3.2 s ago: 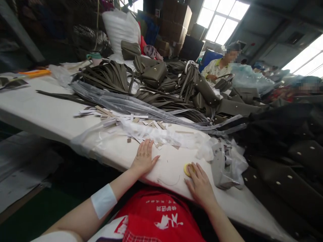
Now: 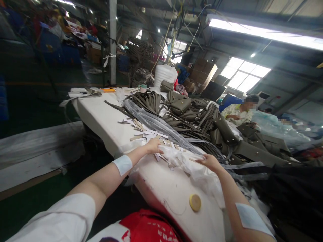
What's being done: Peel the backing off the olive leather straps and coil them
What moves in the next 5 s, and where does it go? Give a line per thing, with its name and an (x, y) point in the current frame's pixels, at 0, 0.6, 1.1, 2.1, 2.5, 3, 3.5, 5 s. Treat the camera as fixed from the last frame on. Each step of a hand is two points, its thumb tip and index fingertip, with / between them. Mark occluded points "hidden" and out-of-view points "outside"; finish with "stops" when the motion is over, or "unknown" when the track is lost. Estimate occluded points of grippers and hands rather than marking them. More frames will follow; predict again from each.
translucent plastic sleeve: (186, 164) (195, 176) (188, 203) (156, 186) (168, 178) (169, 173) (168, 184) (163, 188)
left hand: (163, 154)/(160, 150) (165, 142)/(162, 146) (144, 144)/(142, 144) (123, 181)/(122, 174) (165, 185)/(165, 186) (149, 179)/(146, 181) (167, 190)/(160, 200) (148, 186)/(144, 189)
right hand: (196, 161)/(200, 162) (204, 155)/(205, 156) (201, 169)/(204, 172) (182, 186)/(183, 186) (173, 181)/(174, 182) (185, 183)/(187, 182) (177, 197)/(174, 188) (180, 200)/(174, 200)

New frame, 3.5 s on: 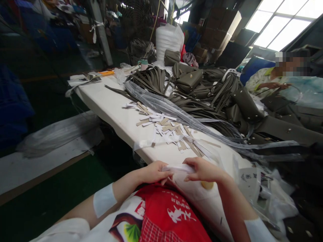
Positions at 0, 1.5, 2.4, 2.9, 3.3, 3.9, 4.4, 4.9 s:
translucent plastic sleeve: (177, 170) (172, 174) (184, 166) (195, 154) (185, 150) (195, 162) (188, 152) (192, 162)
left hand: (176, 175)/(170, 183) (156, 170)/(153, 172) (182, 168)/(179, 174) (190, 162)/(188, 168) (187, 145)/(188, 151) (194, 168)/(194, 175) (186, 162)/(185, 170) (191, 170)/(190, 179)
right hand: (187, 180)/(184, 171) (190, 185)/(184, 183) (184, 169)/(188, 168) (209, 156)/(196, 159) (197, 159)/(194, 152) (195, 163)/(195, 167) (204, 189)/(208, 179) (201, 177)/(199, 171)

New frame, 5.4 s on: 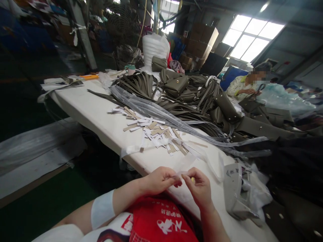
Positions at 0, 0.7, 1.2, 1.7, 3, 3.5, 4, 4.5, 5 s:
translucent plastic sleeve: (182, 170) (182, 170) (180, 169) (180, 165) (165, 145) (163, 144) (162, 143) (162, 141) (166, 151)
olive leather straps: hidden hidden hidden hidden hidden (165, 108) (178, 100) (178, 120) (209, 125)
left hand: (182, 181)/(182, 188) (181, 184)/(178, 191) (179, 178)/(179, 186) (176, 174)/(178, 178) (162, 152)/(163, 156) unknown
right hand: (184, 175)/(185, 179) (178, 178)/(183, 184) (189, 163)/(189, 168) (188, 164)/(187, 168) (174, 125)/(175, 126) (165, 105)/(164, 108) (186, 94)/(184, 96) (179, 118)/(175, 117) (226, 116)/(224, 112)

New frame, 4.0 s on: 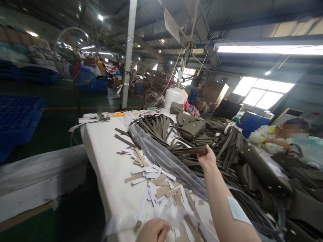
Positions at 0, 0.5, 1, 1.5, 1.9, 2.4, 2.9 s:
translucent plastic sleeve: (171, 218) (172, 216) outside outside outside outside outside
olive leather straps: (196, 151) (199, 197) (255, 220) (276, 235) outside outside outside
left hand: (169, 228)/(168, 239) (168, 225)/(169, 235) outside outside outside outside outside
right hand: (206, 146)/(204, 147) (202, 195)/(195, 188) (288, 215)/(280, 203) (300, 232)/(288, 218) outside outside outside

